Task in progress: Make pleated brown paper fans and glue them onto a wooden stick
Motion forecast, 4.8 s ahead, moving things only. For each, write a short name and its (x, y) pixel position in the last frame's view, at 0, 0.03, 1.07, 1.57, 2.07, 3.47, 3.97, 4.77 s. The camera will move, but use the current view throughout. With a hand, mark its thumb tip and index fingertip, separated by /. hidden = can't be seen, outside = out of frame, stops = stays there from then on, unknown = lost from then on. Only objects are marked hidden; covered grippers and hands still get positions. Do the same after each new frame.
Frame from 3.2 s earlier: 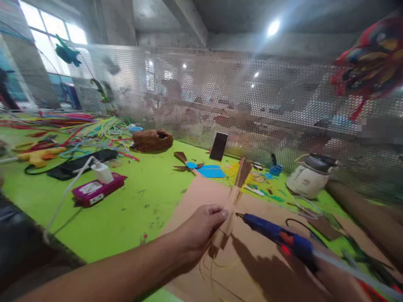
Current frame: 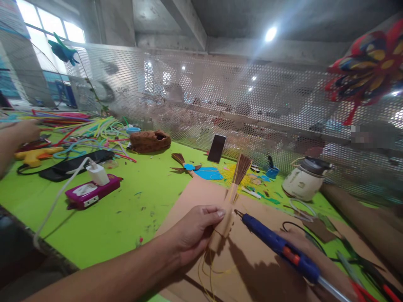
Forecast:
blue hot glue gun: (282, 247) (283, 249) (281, 253) (282, 243) (279, 250) (277, 254) (272, 256) (271, 254)
right hand: (285, 249)/(273, 236) (286, 251)/(273, 237) (280, 250)/(267, 247) (281, 249)/(273, 236) (276, 251)/(265, 242) (279, 260)/(265, 249) (277, 264)/(265, 251) (275, 263)/(262, 251)

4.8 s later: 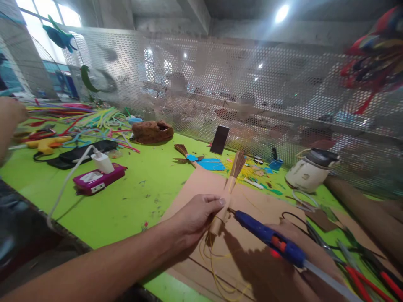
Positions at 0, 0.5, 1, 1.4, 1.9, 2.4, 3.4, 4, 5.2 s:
pleated brown paper fan with tube handle and yellow strings: (226, 198) (223, 195) (227, 191) (227, 190) (240, 201) (248, 208) (239, 203) (237, 204) (243, 213)
blue hot glue gun: (272, 239) (277, 248) (299, 202) (277, 209) (282, 216) stops
left hand: (229, 204)/(229, 208) (225, 201)/(224, 206) (229, 202)/(227, 205) (229, 203)/(227, 205) (238, 213)/(242, 214) (244, 221)/(252, 226) (244, 219)/(247, 217) (242, 216)/(244, 216) (246, 225)/(249, 227)
right hand: (275, 247)/(263, 237) (275, 251)/(264, 245) (297, 212)/(297, 205) (284, 220)/(278, 205) (251, 221)/(240, 220) (248, 222)/(239, 224) (240, 215)/(230, 210) (239, 222)/(230, 209) unknown

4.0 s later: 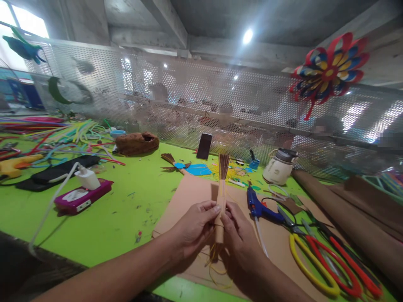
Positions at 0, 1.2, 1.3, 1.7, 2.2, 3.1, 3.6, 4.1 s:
pleated brown paper fan with tube handle and yellow strings: (222, 200) (227, 208) (227, 208) (227, 208) (223, 202) (219, 200) (224, 193) (243, 201)
left hand: (226, 210)/(228, 210) (230, 217)/(233, 218) (230, 217)/(232, 220) (231, 218)/(232, 220) (228, 213)/(229, 211) (225, 208)/(225, 208) (227, 208)/(224, 206) (230, 225)/(223, 209)

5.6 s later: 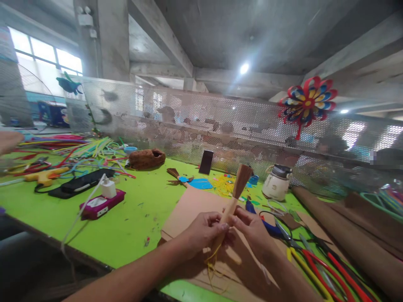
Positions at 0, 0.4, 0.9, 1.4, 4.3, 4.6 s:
pleated brown paper fan with tube handle and yellow strings: (230, 210) (224, 203) (226, 208) (232, 202) (235, 184) (225, 187)
left hand: (232, 226)/(232, 230) (222, 218)/(219, 222) (227, 224)/(220, 224) (222, 221)/(222, 216) (186, 253)/(193, 241) (234, 192)/(235, 195)
right hand: (230, 216)/(225, 216) (217, 224)/(214, 226) (213, 235)/(213, 235) (218, 227)/(216, 227) (232, 214)/(235, 221) (225, 222)/(227, 220)

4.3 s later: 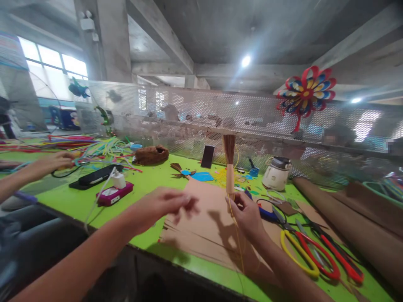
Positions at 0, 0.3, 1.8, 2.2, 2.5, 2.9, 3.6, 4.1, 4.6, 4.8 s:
pleated brown paper fan with tube handle and yellow strings: (230, 174) (221, 176) (201, 187) (185, 193) (186, 193) (204, 201) (209, 203) (210, 205) (204, 202) (196, 198)
left hand: (186, 232)/(193, 224) (228, 180)/(229, 183) (206, 184)/(206, 186) (191, 201)/(196, 193) (189, 201)/(193, 196) (204, 214)/(205, 212) (210, 216)/(212, 213) (208, 218)/(211, 214) (204, 214)/(205, 209) (200, 204)/(200, 202)
right hand: (226, 199)/(230, 205) (221, 207)/(223, 206) (237, 262)/(233, 263) outside/(168, 263) outside (222, 200)/(218, 199) (234, 181)/(235, 185) (240, 182)/(239, 186) (226, 194)/(225, 201) (223, 195)/(221, 204)

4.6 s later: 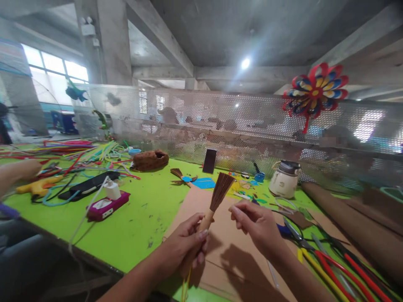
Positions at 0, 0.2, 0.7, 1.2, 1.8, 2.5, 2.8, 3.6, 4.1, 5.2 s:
pleated brown paper fan with tube handle and yellow strings: (209, 216) (200, 212) (199, 205) (197, 207) (202, 205) (202, 205) (206, 203) (202, 198) (191, 195) (191, 192)
left hand: (209, 232)/(210, 224) (204, 220)/(204, 217) (207, 205)/(203, 202) (204, 205)/(203, 201) (210, 211)/(210, 208) (205, 205)/(208, 206) (208, 209)/(211, 212) (209, 211)/(210, 215) (199, 207)/(199, 209) (197, 205)/(198, 207)
right hand: (234, 208)/(233, 215) (231, 209)/(228, 218) (204, 241)/(204, 249) (205, 254)/(207, 264) (215, 232)/(219, 243) (195, 252)/(196, 252) (198, 245)/(199, 246) (203, 245)/(202, 237) (210, 238)/(215, 253) outside

